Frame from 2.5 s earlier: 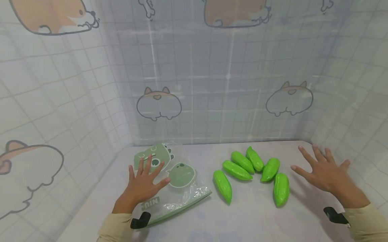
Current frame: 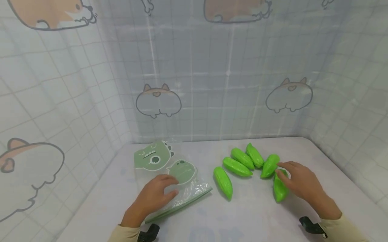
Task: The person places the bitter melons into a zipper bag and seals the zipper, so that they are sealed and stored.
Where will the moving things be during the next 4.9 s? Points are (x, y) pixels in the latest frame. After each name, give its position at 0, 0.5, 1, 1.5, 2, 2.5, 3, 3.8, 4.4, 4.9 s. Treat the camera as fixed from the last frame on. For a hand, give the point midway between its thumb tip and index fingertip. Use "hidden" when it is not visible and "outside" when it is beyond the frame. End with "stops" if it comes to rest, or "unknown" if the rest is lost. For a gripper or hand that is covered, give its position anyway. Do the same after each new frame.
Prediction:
clear zipper bag with green dinosaur print: (170, 179) (170, 179) (170, 179) (171, 178) (172, 177) (172, 176) (173, 174) (176, 174) stops
left hand: (172, 189) (171, 199) (174, 205) (176, 206) (175, 200) (178, 198) (180, 197) (180, 196) (180, 194) (176, 200)
right hand: (273, 170) (261, 174) (250, 177) (233, 186) (222, 193) (209, 200) (204, 207) (198, 211) stops

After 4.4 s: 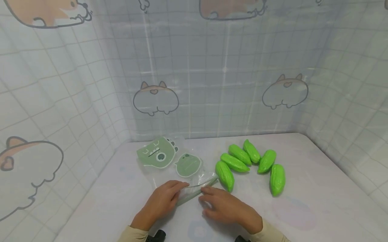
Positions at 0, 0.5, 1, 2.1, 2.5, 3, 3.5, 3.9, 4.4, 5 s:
clear zipper bag with green dinosaur print: (175, 170) (175, 170) (175, 168) (183, 164) stops
left hand: (178, 191) (174, 197) (168, 194) (170, 184) (164, 185) (165, 181) (170, 184) (171, 184) (171, 184) (167, 184)
right hand: (196, 208) (197, 207) (199, 202) (200, 200) (201, 201) (200, 201) (200, 201) (200, 196) (202, 188) (202, 187)

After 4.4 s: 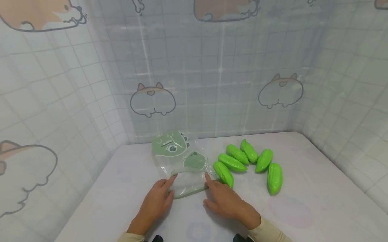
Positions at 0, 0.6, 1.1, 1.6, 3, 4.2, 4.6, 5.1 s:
right hand: (200, 188) (200, 187) (201, 184) (200, 185) (242, 176) (276, 165) stops

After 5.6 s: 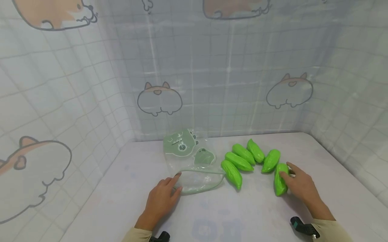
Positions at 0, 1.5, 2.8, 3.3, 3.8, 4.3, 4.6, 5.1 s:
green bitter melon: (281, 179) (275, 171) (264, 169) (254, 168) (248, 168) (244, 172) (243, 172) (238, 174)
right hand: (282, 168) (282, 164) (272, 164) (260, 165) (253, 168) (248, 172) (246, 171) (240, 177)

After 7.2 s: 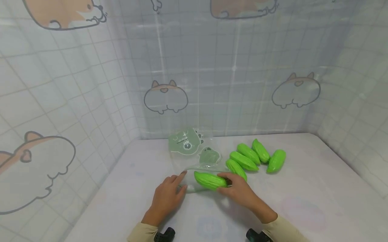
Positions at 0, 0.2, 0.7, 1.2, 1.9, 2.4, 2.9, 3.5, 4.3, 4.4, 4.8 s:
green bitter melon: (212, 181) (210, 180) (206, 178) (202, 179) (199, 179) (198, 180) (197, 179) (195, 180) (192, 174) stops
right hand: (212, 183) (209, 182) (203, 181) (202, 181) (199, 184) (202, 189) (198, 197) (194, 204) (188, 197) stops

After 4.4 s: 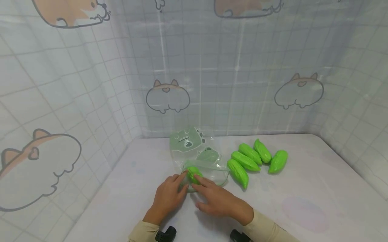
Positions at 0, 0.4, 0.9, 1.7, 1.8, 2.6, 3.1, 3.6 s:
right hand: (188, 196) (188, 196) (186, 197) (235, 175) (238, 174) (247, 177) (243, 176) (239, 173)

